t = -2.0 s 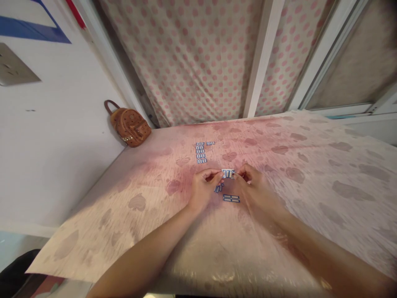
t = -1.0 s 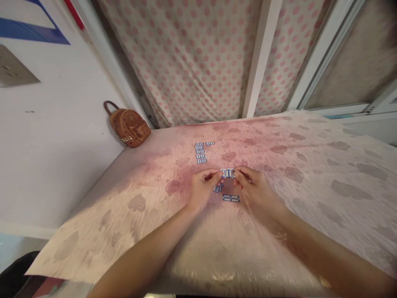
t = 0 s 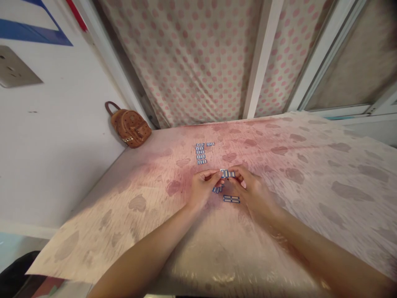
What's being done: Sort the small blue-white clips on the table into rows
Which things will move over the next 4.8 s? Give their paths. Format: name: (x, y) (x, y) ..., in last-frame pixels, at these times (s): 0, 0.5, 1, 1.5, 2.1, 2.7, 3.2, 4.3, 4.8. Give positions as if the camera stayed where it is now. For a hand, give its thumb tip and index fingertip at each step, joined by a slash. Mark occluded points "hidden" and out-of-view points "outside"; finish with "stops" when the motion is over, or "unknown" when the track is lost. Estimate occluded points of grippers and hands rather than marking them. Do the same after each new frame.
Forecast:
left hand: (224, 172)/(224, 173) (225, 172)/(225, 174) (232, 180)/(231, 168) (228, 175)/(228, 168) (225, 172)/(225, 176) (224, 171)/(224, 176) (229, 179)/(230, 168) (224, 172)/(223, 175) (225, 173)/(224, 177)
right hand: (232, 179)/(228, 176) (231, 179)/(229, 175) (235, 172)/(232, 175) (234, 173)/(234, 178) (233, 174)/(234, 180) (231, 180)/(227, 174) (234, 173)/(237, 180) (231, 179)/(230, 175) (232, 172)/(236, 185)

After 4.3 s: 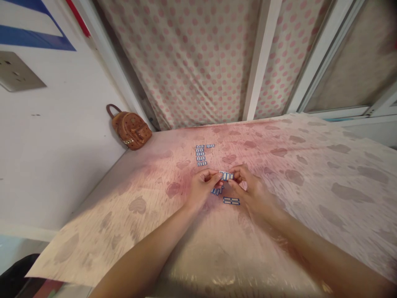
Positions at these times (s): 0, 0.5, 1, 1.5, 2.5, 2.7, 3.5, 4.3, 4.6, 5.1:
small blue-white clip with crosswise stripes: (227, 176) (228, 179) (215, 168) (213, 170) (225, 175) stops
left hand: (224, 174)/(223, 176) (225, 175)/(223, 179) (209, 164)/(209, 168) (209, 167)/(209, 169) (221, 174)/(221, 175) (222, 173)/(221, 176) (223, 173)/(222, 175) (223, 174)/(222, 176) (222, 174)/(220, 178) (223, 174)/(223, 173)
right hand: (231, 181)/(229, 177) (232, 173)/(236, 187) (223, 190)/(219, 192) (222, 190)/(219, 194) (230, 180)/(235, 188) (228, 181)/(231, 178) (228, 180)/(227, 171) (233, 176)/(234, 183) stops

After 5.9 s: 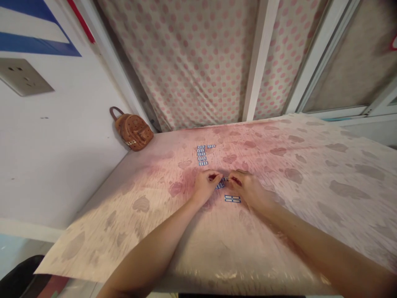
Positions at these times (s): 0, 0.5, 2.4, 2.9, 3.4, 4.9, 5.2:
small blue-white clip with crosswise stripes: (224, 180) (224, 180) (212, 150) stops
left hand: (222, 175)/(224, 178) (223, 175)/(224, 178) (210, 149)/(207, 151) (204, 159)/(205, 160) (209, 173)/(211, 175) (209, 177)/(210, 179) (214, 181)/(212, 183)
right hand: (232, 180)/(232, 186) (232, 180)/(232, 185) (237, 175)/(232, 172) (237, 175)/(231, 172) (236, 175)/(232, 176) stops

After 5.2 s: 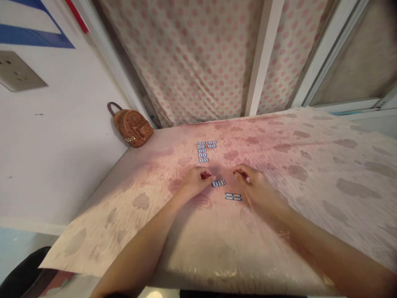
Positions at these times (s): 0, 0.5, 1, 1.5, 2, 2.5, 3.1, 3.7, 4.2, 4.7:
long blue-white clip with lengthwise stripes: (233, 196) (233, 196) (233, 196) (233, 196) (233, 198) (231, 181) (227, 173) (230, 171) stops
left hand: (214, 179)/(212, 181) (217, 186)/(215, 184) (219, 181)/(219, 182) (214, 175)/(212, 179) (216, 179)/(216, 181) (228, 181)/(225, 185) (225, 174)/(221, 181) (224, 173)/(226, 176) stops
right hand: (237, 175)/(232, 177) (235, 180)/(230, 178) (236, 181)/(235, 185) (240, 183)/(242, 188) (234, 198)/(237, 197) (234, 186)/(235, 185) (234, 174)/(236, 180) (236, 172)/(238, 180) stops

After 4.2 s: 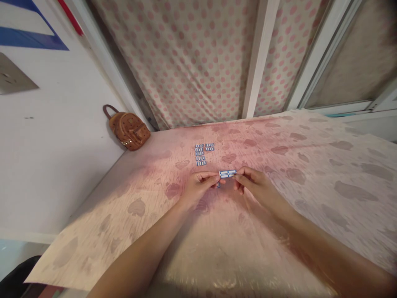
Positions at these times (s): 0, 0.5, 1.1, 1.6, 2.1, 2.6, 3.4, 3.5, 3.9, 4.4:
right hand: (233, 173)/(237, 184) (233, 174)/(238, 184) (233, 175)/(238, 185) (232, 174)/(237, 185) (234, 171)/(238, 185) (232, 177)/(235, 189) (240, 171)/(240, 173) (238, 173)/(239, 174) (234, 177)/(237, 180) (235, 177)/(237, 181)

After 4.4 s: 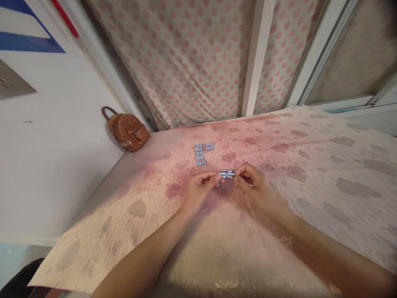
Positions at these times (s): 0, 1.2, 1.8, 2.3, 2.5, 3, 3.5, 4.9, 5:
small blue-white clip with crosswise stripes: (218, 185) hidden (216, 184) (220, 178) (222, 174) (222, 175) (224, 176) stops
long blue-white clip with lengthwise stripes: (226, 174) (227, 175) (233, 169) (233, 169) (233, 169) (227, 175) stops
left hand: (221, 175)/(224, 178) (221, 175)/(223, 179) (211, 186)/(209, 184) (217, 179)/(212, 181) (220, 176)/(214, 177) (221, 177)/(218, 178) (223, 176)/(226, 178) (222, 178)/(225, 181) (223, 178)/(225, 182)

